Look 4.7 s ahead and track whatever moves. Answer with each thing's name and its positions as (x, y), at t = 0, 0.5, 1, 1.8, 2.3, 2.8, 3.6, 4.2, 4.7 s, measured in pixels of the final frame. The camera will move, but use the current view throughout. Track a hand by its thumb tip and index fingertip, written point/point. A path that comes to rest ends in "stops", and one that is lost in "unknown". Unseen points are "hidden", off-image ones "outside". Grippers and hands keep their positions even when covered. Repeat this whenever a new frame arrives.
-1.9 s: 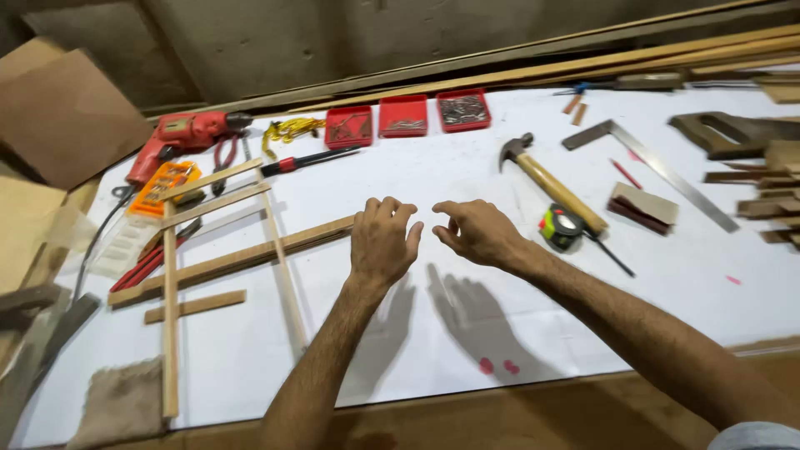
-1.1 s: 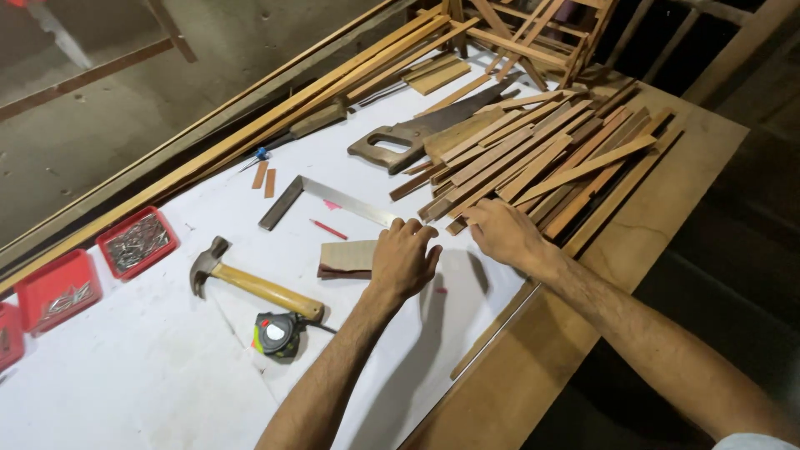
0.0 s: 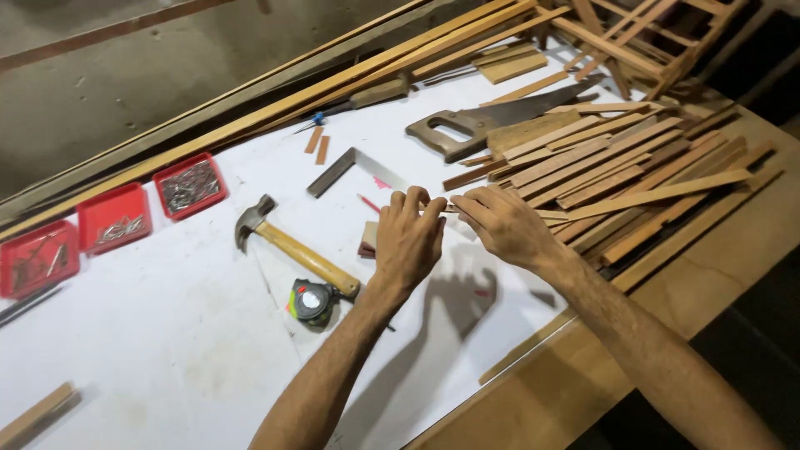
folded sandpaper: (370, 239) (370, 239) (370, 239) (370, 243) (354, 241) (249, 303) (225, 324) (182, 337) (180, 336)
flat wooden strip: (450, 206) (256, 309) (193, 340) (209, 336) (209, 336) (214, 334) (183, 348) (199, 343) (147, 362)
left hand: (441, 223)/(443, 204) (228, 315)/(225, 306) (168, 348)/(163, 343) (320, 302)/(316, 285) (334, 272)/(320, 255) (189, 335)/(185, 325) (156, 364)/(158, 344) (141, 368)/(138, 350) (132, 371)/(126, 349)
right hand: (461, 221)/(453, 201) (290, 294)/(290, 288) (225, 329)/(225, 321) (368, 272)/(367, 238) (346, 258)/(346, 235) (249, 329)/(240, 308) (225, 351)/(217, 338) (174, 368)/(162, 357) (175, 365)/(162, 361)

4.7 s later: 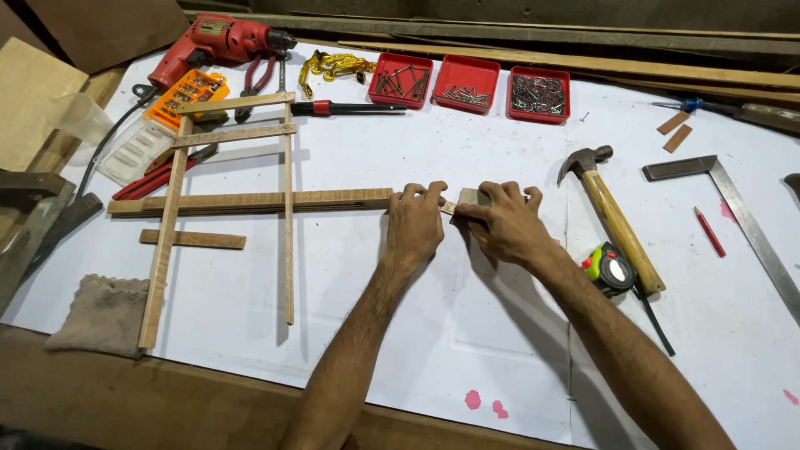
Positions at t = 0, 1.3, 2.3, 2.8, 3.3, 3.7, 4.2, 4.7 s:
folded sandpaper: (472, 206) (557, 233) (544, 226) (676, 246) (692, 248) (692, 248) (669, 236) (626, 226)
black and green tape measure: (609, 269) hidden hidden (606, 263) (584, 245) (586, 190) (583, 176) (577, 175)
claw hammer with wooden handle: (615, 221) (615, 221) (615, 221) (615, 221) (615, 208) (631, 184) (624, 188) (624, 188)
flat wooden strip: (450, 209) (498, 223) (504, 223) (494, 218) stops
left hand: (437, 208)/(444, 188) (463, 234)/(481, 217) (492, 230)/(501, 227) (617, 290)/(617, 240) (588, 269)/(595, 217) (593, 211)/(596, 162) (606, 201)/(582, 151) (515, 211)/(512, 199)
right hand: (468, 227)/(456, 215) (550, 254)/(540, 243) (538, 247)/(531, 232) (667, 263)/(691, 252) (600, 225)/(624, 224) (615, 187)/(639, 194) (659, 265)/(684, 230) (625, 254)/(615, 229)

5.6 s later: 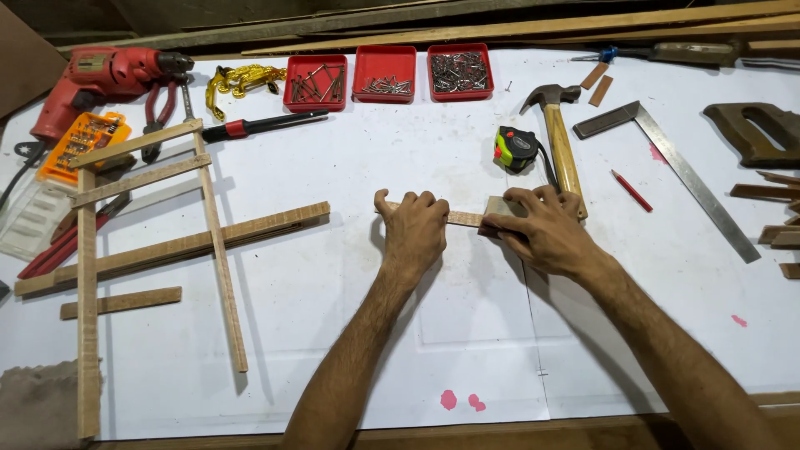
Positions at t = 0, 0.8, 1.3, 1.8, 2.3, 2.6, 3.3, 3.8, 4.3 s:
folded sandpaper: (501, 216) (476, 214) (477, 214) (493, 200) (505, 208) stops
ladder-like wooden frame: (150, 240) (150, 240) (150, 240) (150, 240) (150, 240) (150, 240) (41, 242) outside outside
flat wooden strip: (450, 216) (451, 220) (452, 221) (450, 215) (413, 232) (328, 249) (227, 257) (145, 296) (108, 309)
left hand: (441, 216)/(443, 219) (441, 221)/(445, 222) (437, 220)/(444, 226) (425, 222)/(435, 219) (389, 232)/(399, 228) (293, 256)/(269, 228) (138, 275)/(115, 274) (44, 358)/(39, 366) (56, 369)/(52, 376)
right hand: (500, 242)/(488, 225) (478, 239)/(465, 225) (479, 238)/(468, 226) (500, 220)/(497, 194) (435, 234)/(431, 227) (369, 259)/(365, 250) (270, 264)/(275, 256) (192, 297)/(201, 289) (156, 313)/(162, 302)

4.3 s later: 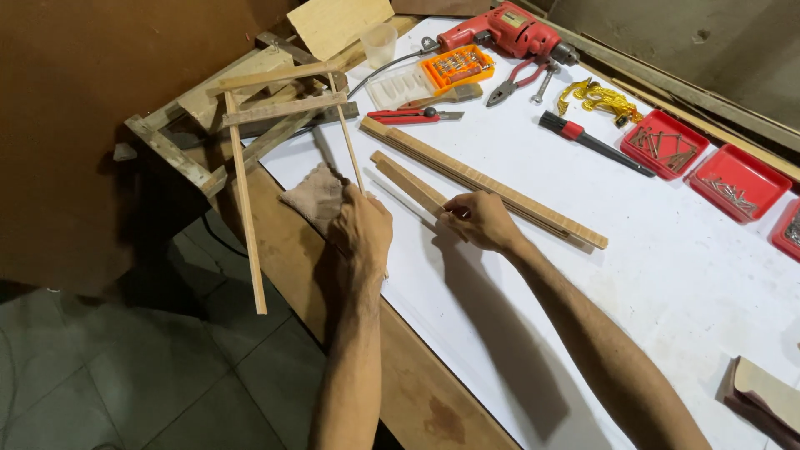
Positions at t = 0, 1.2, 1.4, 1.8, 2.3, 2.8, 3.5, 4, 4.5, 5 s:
ladder-like wooden frame: (298, 165) (413, 250) stops
flat wooden strip: (418, 190) (397, 191) (402, 190) (413, 204) stops
short flat wooden strip: (400, 171) (421, 179) (426, 179) (430, 188) stops
left hand: (370, 199)/(362, 200) (443, 221)/(431, 215) (451, 220)/(443, 208) (588, 261)/(587, 244) outside outside outside outside outside outside
right hand: (443, 218)/(444, 213) (454, 214)/(459, 216) (466, 211)/(466, 207) (609, 256)/(612, 247) outside outside outside outside outside outside

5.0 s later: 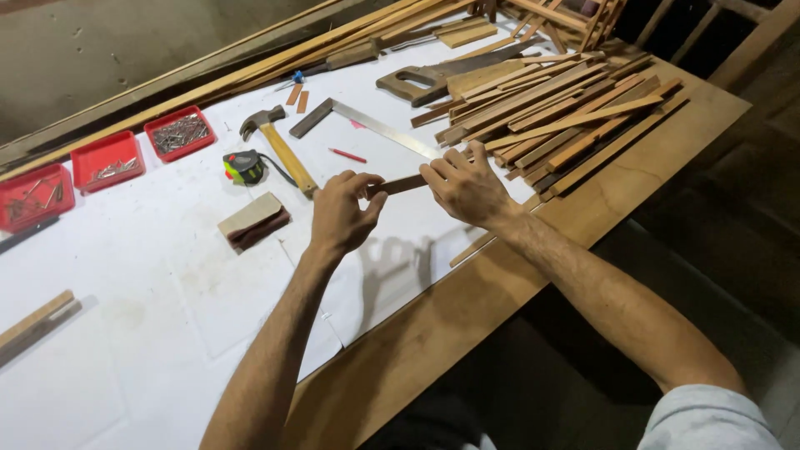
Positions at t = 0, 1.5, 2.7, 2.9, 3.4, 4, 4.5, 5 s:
folded sandpaper: (254, 221) (250, 228) (278, 236) (288, 234) (278, 235) (273, 233) (287, 229) (290, 235)
flat wooden strip: (402, 185) (216, 258) (224, 258) (230, 255) (228, 255) (230, 254) (235, 254) (240, 254)
left hand: (383, 196)/(380, 186) (180, 275)/(175, 264) (189, 265)/(196, 278) (205, 263)/(194, 274) (199, 273)/(199, 277) (200, 271)/(202, 273) (203, 273)/(205, 271) (209, 278)/(205, 270)
right hand: (431, 182)/(427, 170) (247, 247)/(226, 220) (266, 254)/(252, 251) (277, 254)/(265, 249) (267, 254)/(253, 249) (262, 253)/(248, 245) (275, 250)/(263, 243) (278, 255)/(266, 247)

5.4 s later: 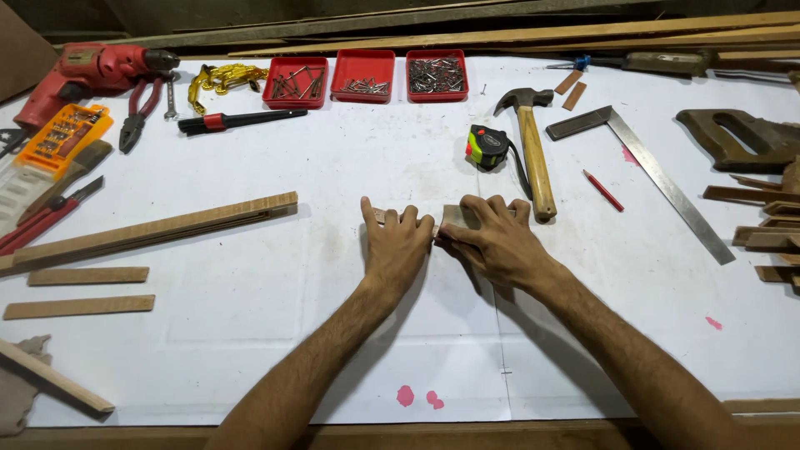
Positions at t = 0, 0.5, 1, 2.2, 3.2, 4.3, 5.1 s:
folded sandpaper: (458, 225) (451, 222) (462, 234) (467, 220) (433, 195) (414, 181) (422, 192)
flat wooden strip: (436, 233) (423, 230) (424, 233) (437, 216) (429, 215) (434, 216) (415, 200)
left hand: (418, 240)/(418, 229) (407, 233)/(406, 233) (400, 235)/(402, 232) (408, 200)/(421, 210) (407, 213)/(411, 207) (381, 194)/(376, 204) (382, 197)/(376, 209)
right hand: (449, 252)/(443, 233) (445, 249)/(440, 234) (458, 263)/(443, 246) (461, 244)/(452, 230) (425, 217)/(418, 203) (424, 201)/(405, 194) (423, 217)/(411, 201)

